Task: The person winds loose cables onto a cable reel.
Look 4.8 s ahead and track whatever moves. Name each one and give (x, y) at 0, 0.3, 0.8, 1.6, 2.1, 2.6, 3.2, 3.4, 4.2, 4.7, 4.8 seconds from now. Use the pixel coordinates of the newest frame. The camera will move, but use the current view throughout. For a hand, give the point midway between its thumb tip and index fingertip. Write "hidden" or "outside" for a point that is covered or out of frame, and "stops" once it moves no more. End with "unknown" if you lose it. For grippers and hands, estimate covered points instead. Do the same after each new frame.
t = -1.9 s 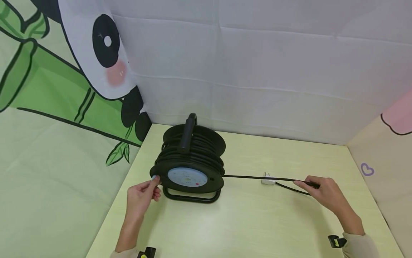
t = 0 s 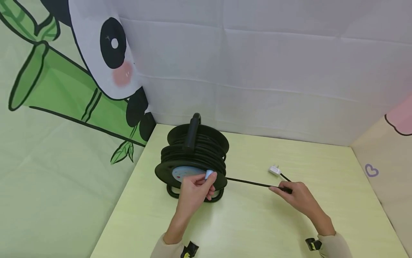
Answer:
black cable with white plug: (268, 186) (266, 186) (262, 183) (254, 184) (251, 184) (251, 185) (246, 189) (243, 190) (236, 187) (231, 184) (230, 181)
left hand: (210, 178) (217, 182) (221, 189) (203, 195) (193, 195) (185, 194) (174, 191) (171, 189) (160, 182) (160, 177) (160, 176)
right hand: (270, 192) (270, 192) (267, 190) (257, 190) (253, 191) (251, 194) (243, 193) (239, 192) (230, 187) stops

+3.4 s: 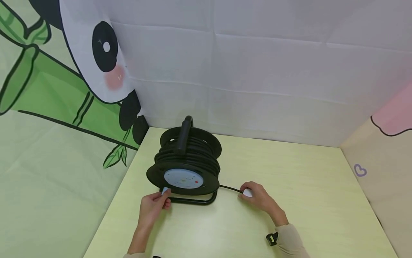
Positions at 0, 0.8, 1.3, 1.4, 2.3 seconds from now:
black cable with white plug: (238, 190) (231, 188) (226, 184) (224, 182) hidden
left hand: (165, 192) (154, 185) (154, 179) (154, 179) (178, 190)
right hand: (234, 193) (224, 188) (223, 186) (224, 186) (243, 190)

